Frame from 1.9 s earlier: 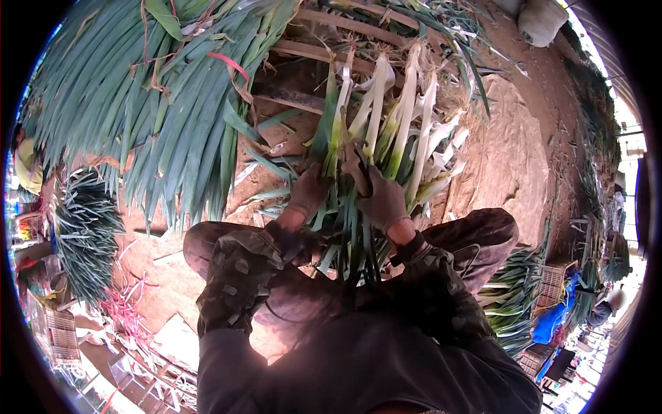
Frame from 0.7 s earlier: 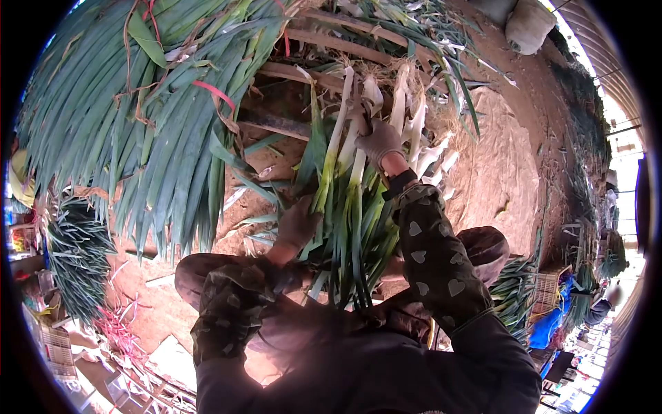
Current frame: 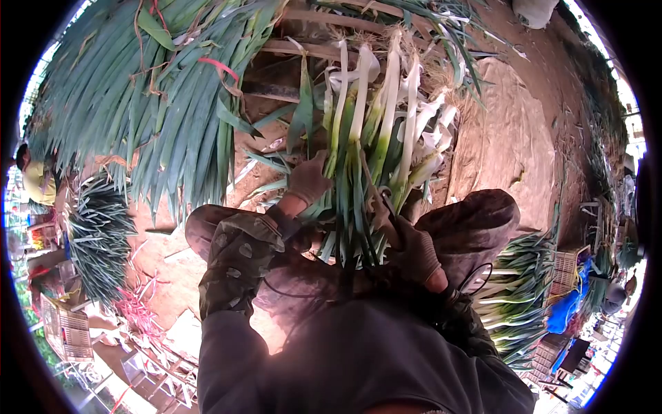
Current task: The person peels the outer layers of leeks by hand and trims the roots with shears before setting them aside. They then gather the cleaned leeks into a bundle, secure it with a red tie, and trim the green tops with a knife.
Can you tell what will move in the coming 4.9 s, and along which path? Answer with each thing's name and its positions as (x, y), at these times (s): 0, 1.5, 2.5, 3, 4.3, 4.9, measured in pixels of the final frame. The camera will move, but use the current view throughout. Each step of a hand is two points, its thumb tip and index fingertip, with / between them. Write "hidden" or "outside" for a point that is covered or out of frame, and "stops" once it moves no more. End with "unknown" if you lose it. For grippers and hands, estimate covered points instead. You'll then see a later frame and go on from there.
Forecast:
dark metal knife: (376, 202) (424, 259) stops
pair of leeks, one thick and one thin: (350, 145) (382, 123) (411, 142) (514, 145) (454, 145) (394, 88)
peeled leek sheath with green leaves: hidden hidden (322, 110) (366, 140) hidden hidden
left hand: (329, 180)/(325, 154) (386, 158)/(367, 130) (324, 16)/(325, 7) (413, 28)/outside (341, 0)/outside outside
right hand: (392, 245)/(394, 217) (398, 119)/(393, 117) (394, 154)/(397, 139) (509, 136)/(502, 130) (442, 131)/(448, 123) (546, 76)/(571, 51)

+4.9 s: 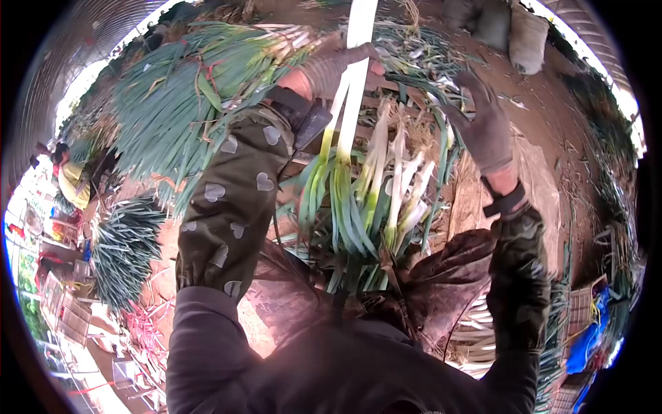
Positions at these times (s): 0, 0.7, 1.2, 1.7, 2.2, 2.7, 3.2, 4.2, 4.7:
pair of leeks, one thick and one thin: (342, 140) (563, 121) (491, 413) hidden hidden hidden hidden hidden hidden
long white leek: (373, 171) (373, 171) (373, 171) (367, 171) (381, 167) (381, 171) (394, 173) (453, 185) (445, 187)
peeled leek sheath with green leaves: hidden hidden hidden hidden hidden (339, 166) (337, 131) (312, 162) (358, 98)
left hand: (374, 48)/(382, 58) (366, 110)/(369, 94) (379, 202)/(368, 190) (370, 201)/(361, 190) (370, 143)/(350, 124) (345, 90)/(349, 84) (353, 104)/(359, 93) (313, 173)/(321, 168) (361, 18)/(358, 18)
right hand: (445, 104)/(458, 75) (610, 209)/(615, 194) (463, 378)/(461, 380) (459, 196)/(459, 188) (381, 138)/(377, 142) (377, 150)/(370, 163) (396, 159)/(383, 174) (472, 152)/(457, 158) (459, 158)/(447, 165)

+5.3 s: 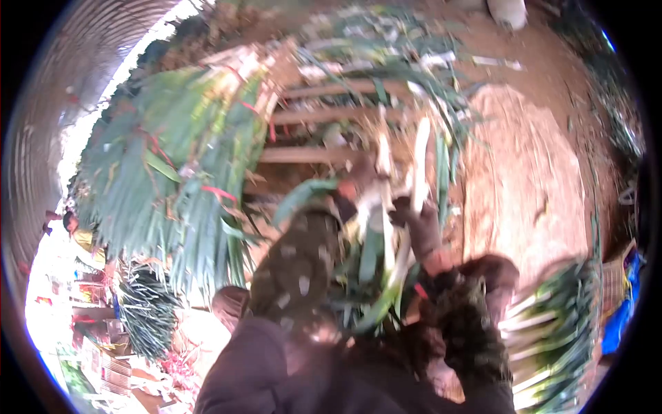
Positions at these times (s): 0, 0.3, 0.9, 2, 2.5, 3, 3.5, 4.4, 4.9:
long white leek: (411, 228) (390, 228) (391, 245) (390, 207) (359, 235) (264, 282) (479, 271) (359, 228) (352, 206)
slender white leek: (387, 212) (376, 221) (378, 244) (394, 184) (353, 282) hidden hidden (322, 268) (311, 250)
peeled leek sheath with yellowish leaves: hidden (349, 232) (279, 147) hidden hidden hidden hidden hidden hidden
left hand: (385, 175)/(378, 154) (378, 189)/(377, 173) (287, 152)/(288, 147) (386, 130)/(386, 139) (359, 201)/(362, 186) (237, 81)/(242, 30) (385, 289)/(401, 241) (351, 206)/(364, 202) (356, 197)/(359, 188)
right hand: (400, 207)/(397, 201) (379, 207)/(384, 199) (375, 217)/(375, 219) (372, 218)/(380, 211) (338, 255)/(355, 221) (171, 289)/(36, 285) unknown

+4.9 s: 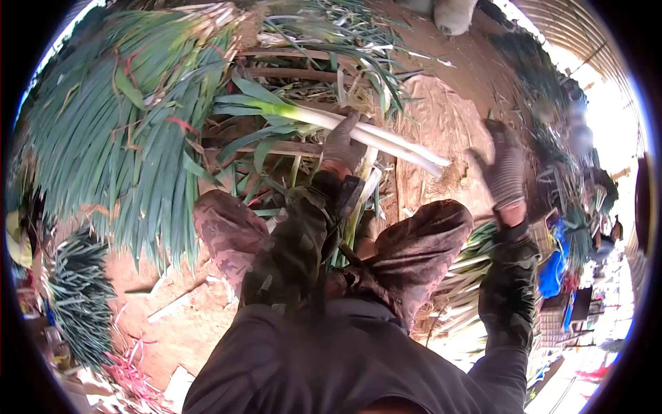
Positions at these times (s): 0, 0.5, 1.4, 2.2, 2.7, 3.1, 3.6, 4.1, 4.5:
long white leek: (346, 124) (425, 191) (473, 356) hidden hidden hidden hidden hidden hidden
slender white leek: (346, 132) (437, 179) (470, 350) hidden hidden hidden hidden hidden hidden
thick leek with bushy roots: hidden (362, 178) (362, 178) (341, 182) (341, 181) (334, 182) (343, 185) (386, 196) (392, 202)
thin leek with loose skin: (367, 175) (367, 175) (367, 175) (367, 175) (367, 175) (367, 175) (367, 175) (367, 175) (361, 189)
broad white leek peel: hidden hidden hidden hidden hidden (314, 164) (246, 115) (267, 138) (267, 138)
left hand: (354, 114)/(352, 111) (304, 106)/(328, 100) (321, 169)/(327, 167) (345, 183)/(342, 183) (337, 143)/(320, 136) (326, 129)/(324, 122) (279, 91)/(268, 77) (363, 138)/(354, 129) (375, 145)/(371, 141)
right hand: (472, 154)/(483, 122) (481, 232)/(483, 206) (442, 357)/(451, 364) (357, 177)/(358, 172) (335, 164)/(335, 160) (327, 162)/(322, 170) (339, 164)/(331, 178) (387, 166)/(384, 170) (395, 172)/(393, 172)

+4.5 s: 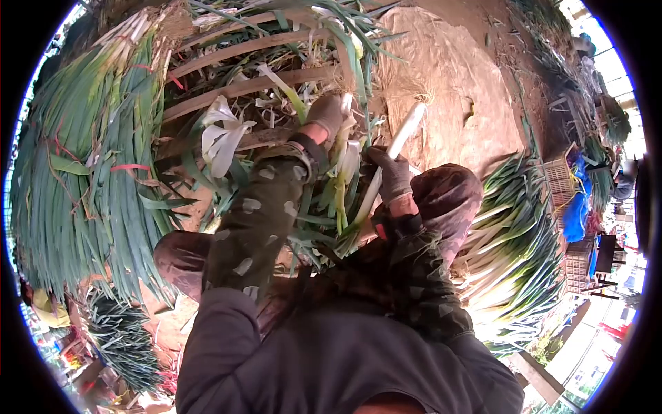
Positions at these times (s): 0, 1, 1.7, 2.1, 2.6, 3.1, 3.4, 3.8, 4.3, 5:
thick leek with bushy roots: (379, 181) (349, 169) (331, 175) (333, 184) (327, 166) (319, 176) (325, 189) (325, 171) (303, 159) (295, 128)
thin leek with loose skin: (342, 166) (326, 177) (306, 191) (309, 194) (308, 172) (305, 189) (313, 196) (307, 189) (285, 170) (268, 155)
thin white leek skin strip: hidden hidden hidden hidden hidden hidden (212, 166) (172, 202) stops
left hand: (346, 111)/(339, 107) (297, 141)/(291, 134) (289, 154)/(293, 140) (195, 81)/(199, 71) (279, 134)/(273, 129) (283, 176)/(283, 148) (197, 103)/(205, 104) (264, 142)/(227, 100) (215, 92)/(211, 78) (236, 74)/(244, 66)
right hand: (372, 149)/(371, 147) (329, 169)/(329, 156) (307, 176)/(304, 169) (306, 177)/(304, 165) (304, 160)/(303, 159) (292, 178)/(288, 165) (297, 184)/(296, 170) (293, 159)/(295, 157) (264, 172)/(262, 163) (247, 136)/(250, 111)

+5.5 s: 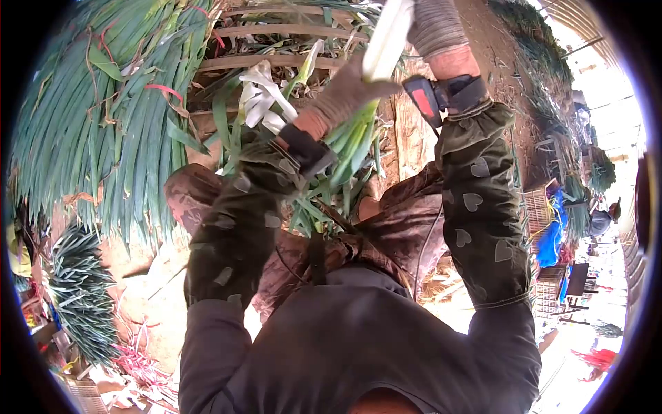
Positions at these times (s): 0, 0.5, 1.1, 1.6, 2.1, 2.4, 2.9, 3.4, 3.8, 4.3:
dark metal knife: (337, 218) (337, 218) (337, 218) (337, 218) (337, 218) (329, 218) (342, 181) (340, 185) (351, 177) (354, 178)
thick leek with bushy roots: (379, 72) (371, 84) (574, 201) (496, 288) hidden hidden hidden hidden hidden hidden
thin leek with loose skin: (368, 68) (363, 79) (570, 202) (497, 292) hidden hidden hidden hidden hidden hidden
broad white leek peel: hidden hidden (264, 97) (312, 104) (312, 121) hidden hidden hidden hidden hidden
thin white leek skin strip: (274, 91) (274, 91) (274, 91) (381, 92) hidden hidden hidden hidden hidden hidden
bunch of leek leaves and peels: hidden hidden (298, 164) (322, 161) (308, 167) (294, 189) (276, 177) (275, 181) (315, 170) (320, 181)
left hand: (408, 90)/(380, 58) (377, 115)/(376, 94) (266, 90)/(227, 72) (322, 100)/(299, 83) (284, 162)/(291, 149) (275, 216)/(276, 207) (238, 188)/(214, 159) (245, 174)/(230, 159) (302, 176)/(298, 172) (307, 186)/(299, 184)
right hand: outside (434, 40)/outside (539, 245)/(540, 250) (484, 281)/(482, 289) (367, 197)/(373, 188) (333, 224)/(334, 215) (339, 194)/(341, 191) (337, 194)/(338, 188) (347, 190)/(349, 186) (351, 190)/(353, 185)

